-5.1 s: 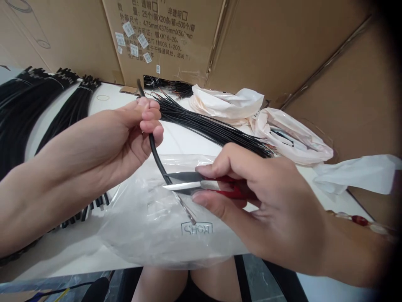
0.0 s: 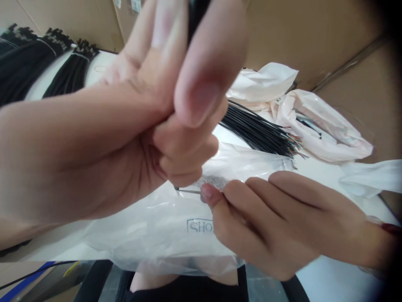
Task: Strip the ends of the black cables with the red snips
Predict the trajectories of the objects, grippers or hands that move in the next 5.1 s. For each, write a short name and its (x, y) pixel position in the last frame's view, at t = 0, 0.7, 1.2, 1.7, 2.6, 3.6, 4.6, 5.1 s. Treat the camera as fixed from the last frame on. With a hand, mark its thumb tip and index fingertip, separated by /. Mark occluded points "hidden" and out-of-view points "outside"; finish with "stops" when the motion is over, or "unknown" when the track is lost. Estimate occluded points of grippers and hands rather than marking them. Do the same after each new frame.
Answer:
red snips: (196, 191) (231, 201) (215, 195) (236, 189) (213, 195) (204, 188) stops
right hand: (206, 190)/(232, 209) (201, 204)/(205, 199) (205, 198)/(201, 206) (213, 199)/(211, 190) (209, 196)/(221, 188) (209, 178)/(222, 193) (214, 180)/(227, 191) unknown

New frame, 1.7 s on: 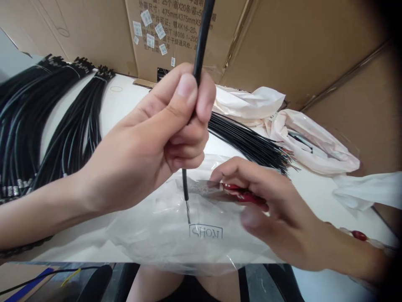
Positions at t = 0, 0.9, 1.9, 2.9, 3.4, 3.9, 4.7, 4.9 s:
black cable: (200, 55) (192, 54) (187, 66) (189, 89) hidden hidden (189, 175) (188, 176)
red snips: (231, 191) (214, 199) (206, 193) (208, 194) (207, 193) stops
left hand: (194, 79)/(199, 121) (195, 80)/(192, 117) (188, 94)/(189, 116) (188, 108)/(189, 113) unknown
right hand: (214, 198)/(212, 193) (211, 199)/(220, 194) (211, 185)/(222, 197) (214, 185)/(226, 196) (227, 195)/(222, 192) (215, 178)/(232, 197) (219, 179)/(227, 190) (213, 185)/(225, 193)

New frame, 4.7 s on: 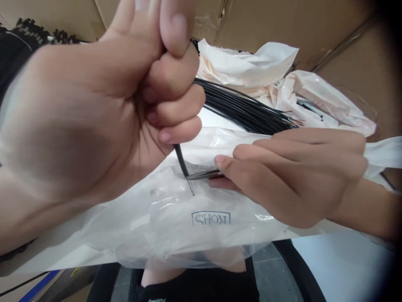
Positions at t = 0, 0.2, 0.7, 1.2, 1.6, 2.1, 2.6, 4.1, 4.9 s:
red snips: (212, 174) (210, 176) (207, 163) (220, 164) (229, 164) (197, 219) (278, 230) hidden hidden
right hand: (224, 160)/(234, 172) (215, 168)/(232, 177) (216, 158)/(235, 171) (207, 158)/(218, 167) (227, 166)/(234, 164) (199, 226)/(194, 215) (300, 218)/(263, 219) unknown

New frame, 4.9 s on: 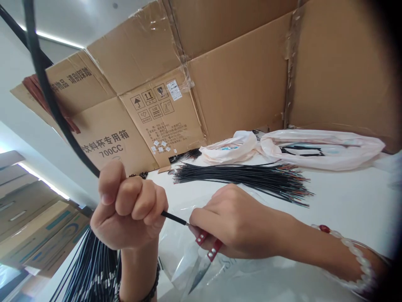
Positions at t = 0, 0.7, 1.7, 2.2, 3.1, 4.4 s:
black cable: (69, 134) (10, 194) (9, 196) (13, 194) hidden (59, 181)
red snips: (206, 250) (198, 212) (202, 211) (200, 211) (195, 196) (187, 230)
left hand: (125, 173)/(107, 199) (30, 216)/(54, 225) (38, 225)/(54, 222) (30, 218)/(52, 222) unknown
right hand: (202, 222)/(203, 234) (188, 219)/(201, 210) (186, 221)/(204, 216) (185, 217)/(205, 214) (195, 198)/(201, 196) (171, 235)/(177, 250)

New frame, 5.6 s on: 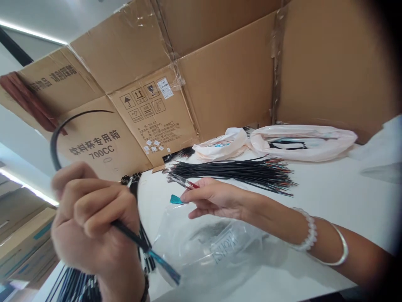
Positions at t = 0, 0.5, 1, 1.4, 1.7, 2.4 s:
black cable: (58, 166) (51, 169) (46, 172) (57, 170) (65, 169) (84, 163)
red snips: (190, 185) (223, 131) (253, 186) (273, 194) (270, 187) (280, 183)
teal foil scrap: (177, 200) (219, 137) hidden hidden hidden hidden
right hand: (175, 202)/(191, 200) (213, 129)/(217, 126) (250, 195)/(262, 201) (263, 196)/(274, 206) (257, 175)/(259, 191) (263, 179)/(267, 188)

